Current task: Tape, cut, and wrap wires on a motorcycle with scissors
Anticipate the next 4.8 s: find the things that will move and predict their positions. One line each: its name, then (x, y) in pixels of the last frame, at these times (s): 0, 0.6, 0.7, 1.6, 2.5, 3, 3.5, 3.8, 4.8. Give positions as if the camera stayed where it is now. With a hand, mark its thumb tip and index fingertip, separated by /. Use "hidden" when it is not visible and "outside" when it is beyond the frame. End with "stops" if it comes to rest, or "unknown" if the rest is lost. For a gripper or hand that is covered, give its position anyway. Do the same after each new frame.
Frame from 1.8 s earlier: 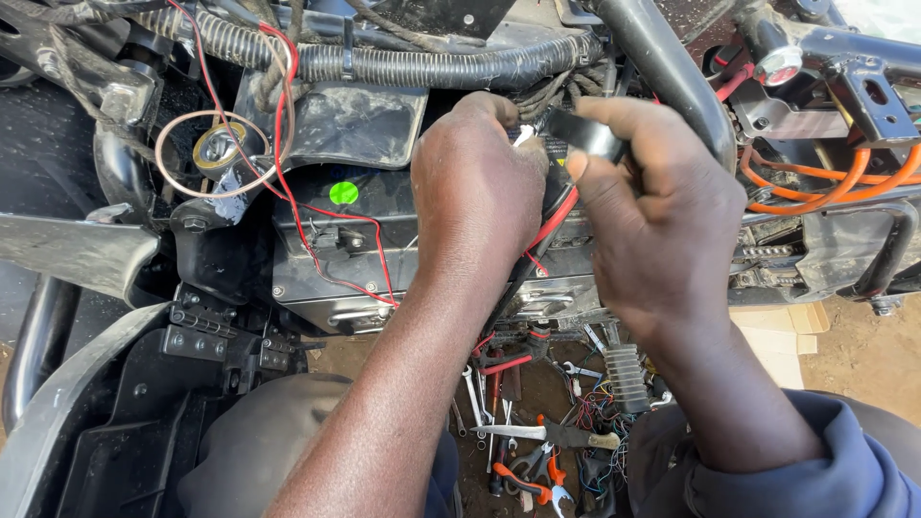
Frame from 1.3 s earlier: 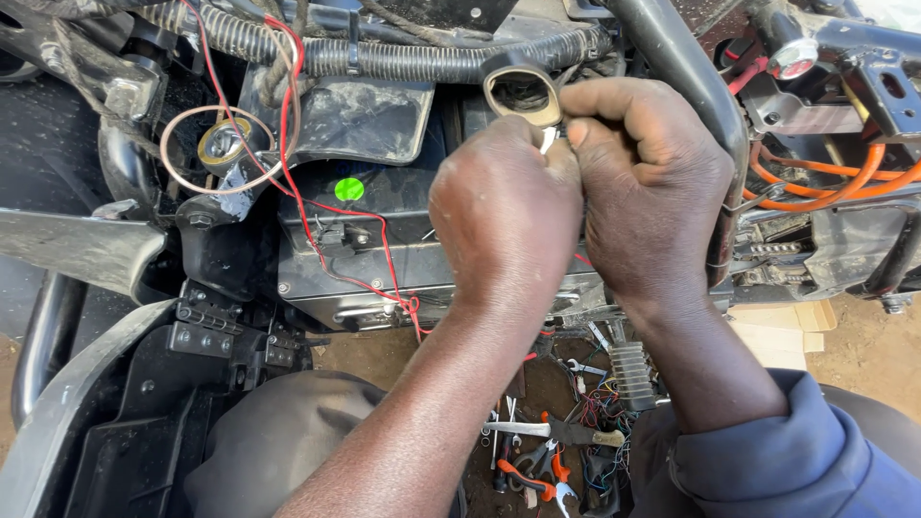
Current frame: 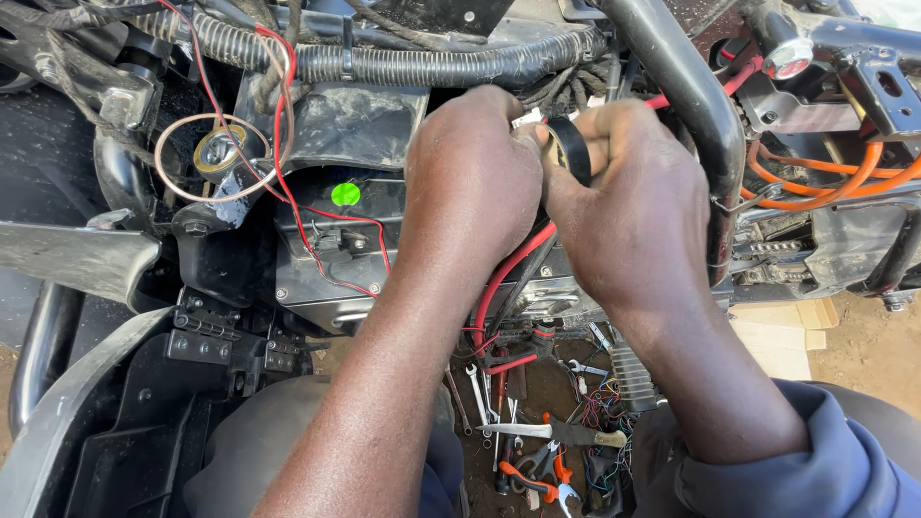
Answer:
black electrical tape roll: (567, 148) (580, 119) (567, 111) (521, 110) (554, 140) (573, 155) (593, 139) (567, 157) (644, 165)
thin red wire: hidden hidden hidden hidden hidden (542, 230) (564, 207) (554, 220) (495, 254)
left hand: (538, 125)/(518, 112) (523, 147)/(510, 174) (535, 151)/(523, 173) (548, 166)/(539, 174) (516, 134)/(507, 136) (537, 160)/(549, 176) (570, 127)/(583, 149) (554, 121)/(545, 139) (504, 164)/(492, 171)
right hand: (534, 134)/(569, 147) (583, 142)/(587, 87) (582, 128)/(581, 64) (565, 124)/(545, 100) (555, 158)/(554, 145) (582, 192)/(590, 157) (605, 153)/(606, 170) (559, 159)/(622, 181) (633, 62)/(623, 154)

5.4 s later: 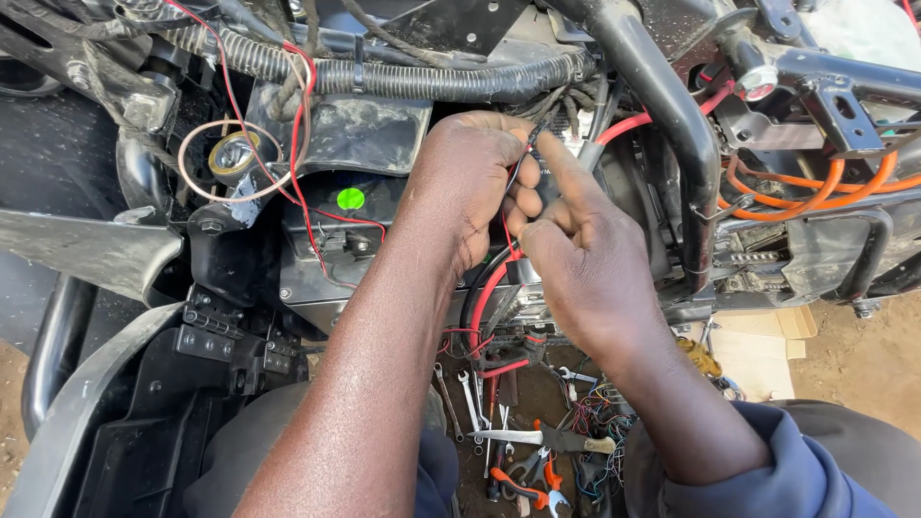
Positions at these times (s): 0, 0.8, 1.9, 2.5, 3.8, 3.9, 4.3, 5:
thin red wire: (508, 216) (517, 269) (534, 210) (594, 164) hidden hidden hidden hidden
thin black wire: (514, 176) hidden (447, 204) hidden hidden hidden hidden hidden
left hand: (519, 157)/(545, 144) (544, 126)/(530, 168) (482, 150)/(527, 118) (529, 165)/(550, 136) (588, 179)/(539, 193) (578, 180)/(540, 202) (540, 178)/(508, 198) (483, 260)/(472, 263)
right hand: (540, 231)/(542, 136) (585, 206)/(562, 214) (497, 176)/(510, 175) (573, 153)/(566, 128) (533, 435)/(524, 429) (544, 438)/(533, 412) (545, 432)/(535, 416) (545, 430)/(544, 423)

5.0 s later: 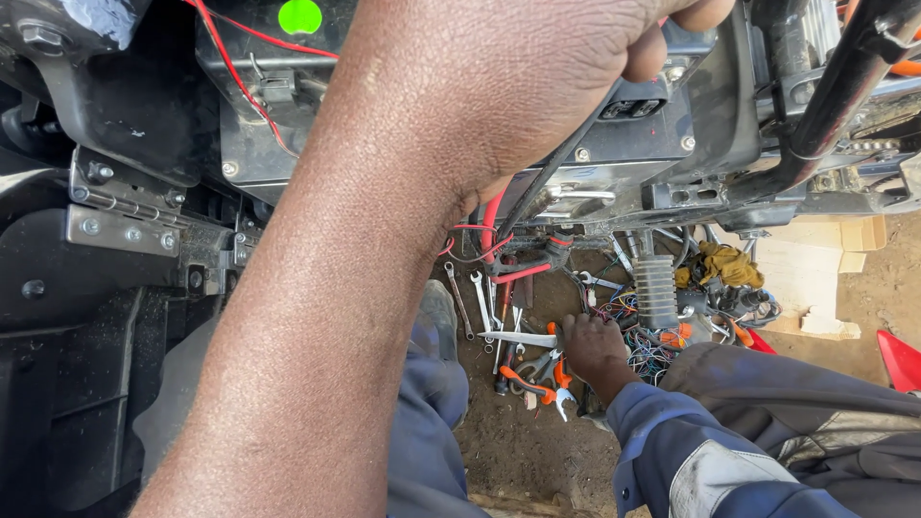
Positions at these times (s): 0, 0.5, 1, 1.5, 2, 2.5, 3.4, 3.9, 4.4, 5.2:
grey-handled scissors: hidden hidden hidden (613, 361) outside (844, 128) (781, 108) outside (857, 11) (846, 41)
thin black wire: hidden hidden (625, 46) (625, 46) (625, 46) (625, 46) (625, 46) (580, 57) (522, 70) outside
left hand: (545, 159)/(530, 164) (425, 217)/(424, 217) (544, 252)/(545, 256) (567, 187)/(596, 205) (584, 100)/outside (707, 213)/(720, 167) outside/(803, 83) outside outside outside
right hand: (576, 340)/(575, 334) (519, 377)/(522, 357) (517, 338)/(527, 349) (656, 316)/(641, 305) outside outside (856, 201)/outside (888, 150)/(918, 92) (779, 166)/(800, 83) (761, 238)/(803, 107)

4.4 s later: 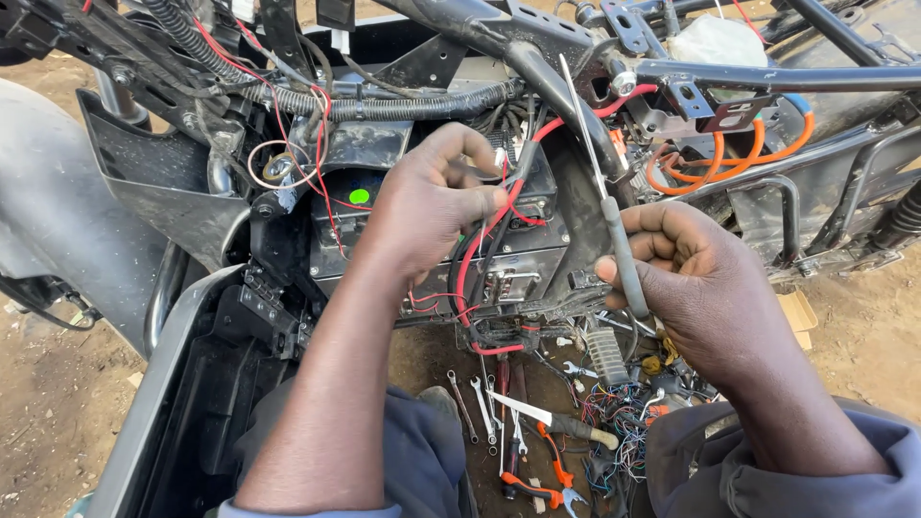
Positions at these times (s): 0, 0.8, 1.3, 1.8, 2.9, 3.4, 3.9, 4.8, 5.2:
grey-handled scissors: (609, 206) (608, 216) (607, 230) (608, 236) (609, 229) (609, 227) (604, 231) stops
thin black wire: (482, 237) (539, 132) (583, 177) (582, 174) (570, 157) (574, 147) (571, 151) (572, 160) (573, 159)
left hand: (504, 201)/(490, 177) (524, 139)/(540, 128) (564, 195)/(565, 202) (556, 192)/(558, 205) (552, 176)/(544, 199) (556, 171)/(554, 196) (543, 167)/(539, 194) (543, 180)/(547, 193) (548, 180)/(545, 189)
right hand: (600, 267)/(606, 232) (602, 301)/(610, 242) (582, 293)/(606, 258) (584, 299)/(609, 256) (589, 288)/(621, 250) (591, 281)/(618, 251) (582, 292)/(609, 246) (579, 297)/(607, 254) (582, 287)/(612, 268)

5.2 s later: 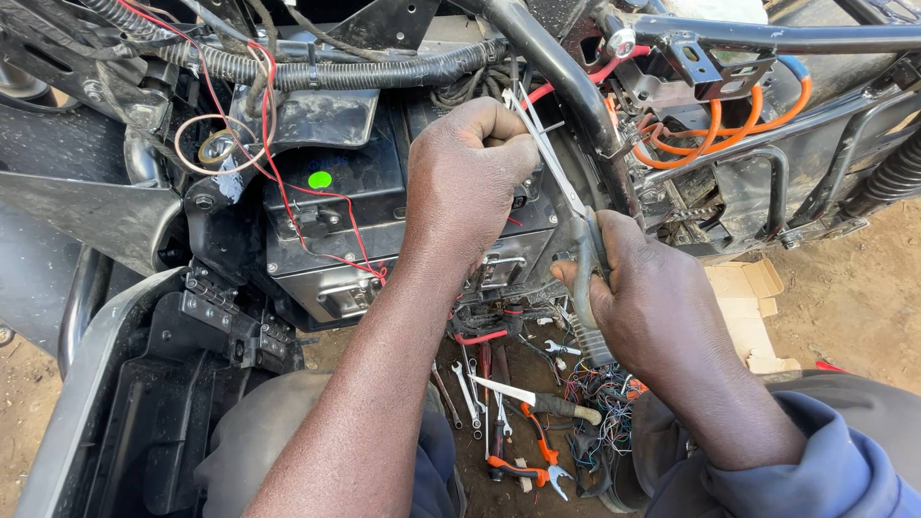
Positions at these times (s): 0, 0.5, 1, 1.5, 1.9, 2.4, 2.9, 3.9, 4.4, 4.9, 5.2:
grey-handled scissors: (583, 214) (575, 218) (573, 218) (579, 217) (577, 219) (575, 220) (578, 220) (563, 220) (568, 218) (570, 216) (576, 212)
thin black wire: (547, 129) (543, 133) (545, 134) (538, 133) (540, 136) (544, 134) (541, 135) (508, 139) (504, 137) (535, 121) (541, 122)
left hand: (521, 154)/(519, 164) (519, 158)/(517, 168) (519, 155)/(524, 166) (518, 157)/(527, 188) (515, 164)/(521, 177) (520, 158)/(513, 180) (520, 160)/(517, 184) (548, 184)/(476, 172) (552, 180)/(478, 168) (512, 140)/(526, 168) (521, 150)/(506, 174)
right hand: (561, 270)/(591, 247) (552, 280)/(582, 237) (550, 277)/(578, 243) (564, 272)/(586, 234) (555, 280)/(589, 237) (551, 282)/(576, 241) (556, 278)/(583, 245) (550, 281)/(547, 266) (550, 278)/(545, 263) (548, 276)/(549, 255) (548, 276)/(577, 244)

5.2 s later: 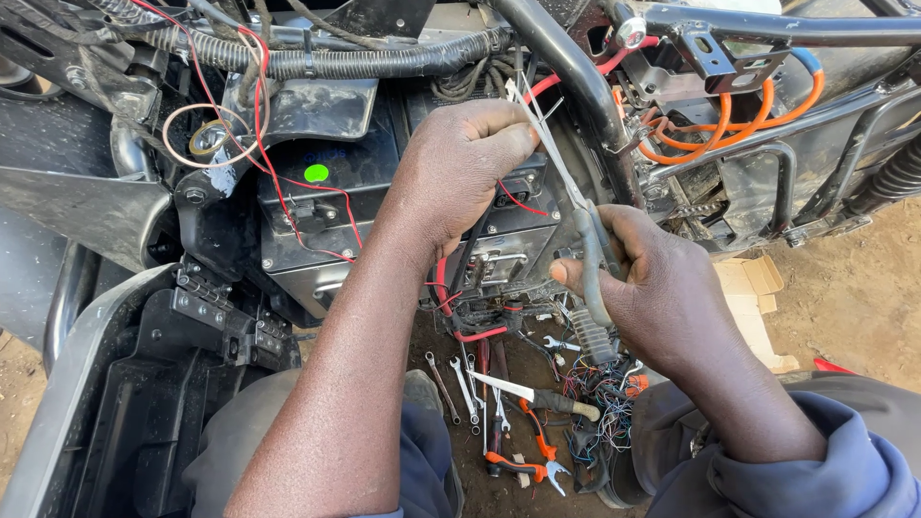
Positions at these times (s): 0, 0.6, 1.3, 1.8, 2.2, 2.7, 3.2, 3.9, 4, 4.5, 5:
grey-handled scissors: (581, 204) (578, 206) (616, 177) (664, 132) (655, 129) (596, 158) (633, 131) (588, 190) (585, 189) (579, 192) (576, 194)
thin red wire: (518, 203) (518, 203) (518, 203) (518, 203) (518, 203) (551, 205) (553, 182) (521, 93) (532, 104) (544, 117) (542, 129)
thin black wire: (548, 111) (555, 122) (513, 134) (544, 171) (554, 182) (534, 149) hidden hidden hidden hidden hidden
left hand: (528, 140)/(511, 164) (543, 152)/(532, 174) (551, 151)/(489, 157) (552, 206)/(525, 185) (540, 215)/(522, 197) (546, 193)/(507, 173) (540, 164)/(555, 110) (509, 116)/(528, 121) (521, 123)/(520, 153) (529, 134)/(499, 160) (525, 133)/(505, 161)
right hand: (553, 269)/(582, 237) (552, 264)/(567, 231) (572, 239)/(587, 213) (576, 212)/(626, 130) (572, 194)/(608, 148) (546, 223)/(585, 157) (577, 190)/(612, 136) (575, 254)/(602, 215) (571, 252)/(598, 213) (572, 246)/(589, 211) (563, 253)/(583, 212)

